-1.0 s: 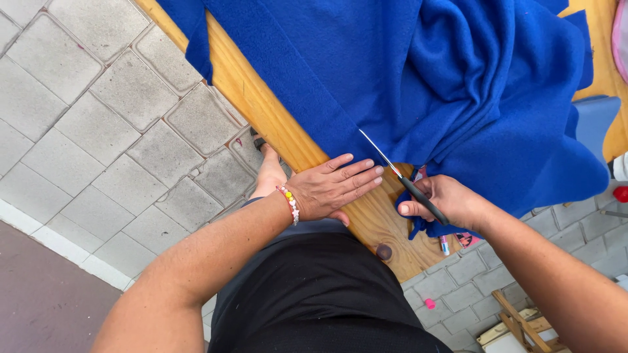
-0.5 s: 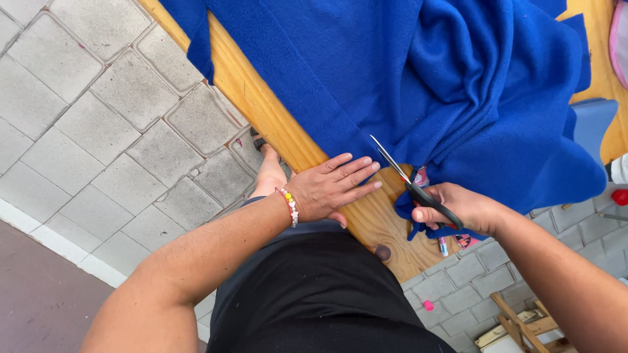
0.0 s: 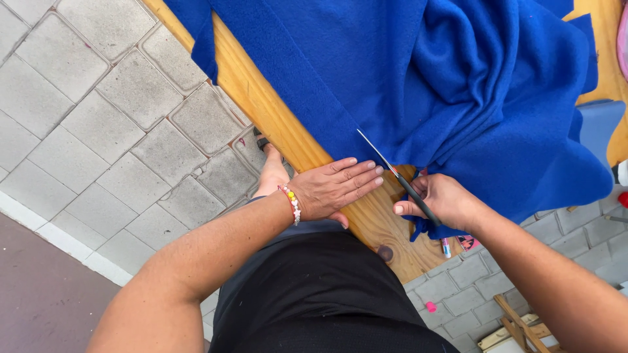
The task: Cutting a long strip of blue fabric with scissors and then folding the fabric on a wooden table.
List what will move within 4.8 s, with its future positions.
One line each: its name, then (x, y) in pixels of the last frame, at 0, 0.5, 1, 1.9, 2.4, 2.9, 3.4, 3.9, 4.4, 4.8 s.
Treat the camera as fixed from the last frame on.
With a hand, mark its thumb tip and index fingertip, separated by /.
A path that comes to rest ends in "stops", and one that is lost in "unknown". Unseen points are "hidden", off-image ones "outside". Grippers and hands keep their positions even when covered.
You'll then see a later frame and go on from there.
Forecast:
black-handled scissors: (400, 178) (397, 172) (391, 163) (379, 153) (375, 143) (365, 132) (356, 123) (349, 108) (353, 112) (346, 122)
left hand: (350, 235)/(380, 180) (350, 235)/(380, 180) (349, 233)/(379, 180) (348, 232)/(379, 180) (348, 230)/(378, 180) (349, 230)/(379, 179) (349, 232)/(382, 179) (349, 230)/(381, 178) (326, 230)/(358, 188) (172, 65)/outside
right hand: (394, 210)/(415, 209) (389, 205)/(409, 206) (380, 196)/(404, 200) (369, 186)/(394, 191) (367, 175)/(390, 178) (356, 165)/(382, 174) (346, 155)/(372, 165) (339, 141)/(364, 151) (343, 151)/(367, 154) (333, 161)/(364, 160)

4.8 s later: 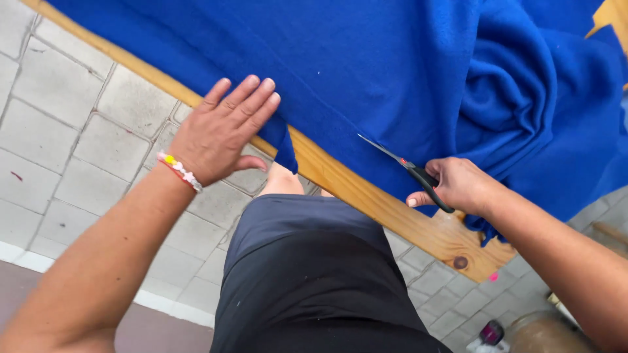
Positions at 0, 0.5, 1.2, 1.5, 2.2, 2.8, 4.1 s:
black-handled scissors: (409, 166) (402, 163) (390, 157) (383, 151) (368, 141) (361, 131) (354, 121)
left hand: (273, 174)/(283, 101) (268, 161)/(279, 92) stops
right hand: (409, 203)/(434, 194) (401, 197)/(428, 192) (390, 192)/(417, 185) (383, 186)/(412, 182) (368, 179)/(397, 173) (360, 167)/(392, 164) (356, 163)/(374, 161)

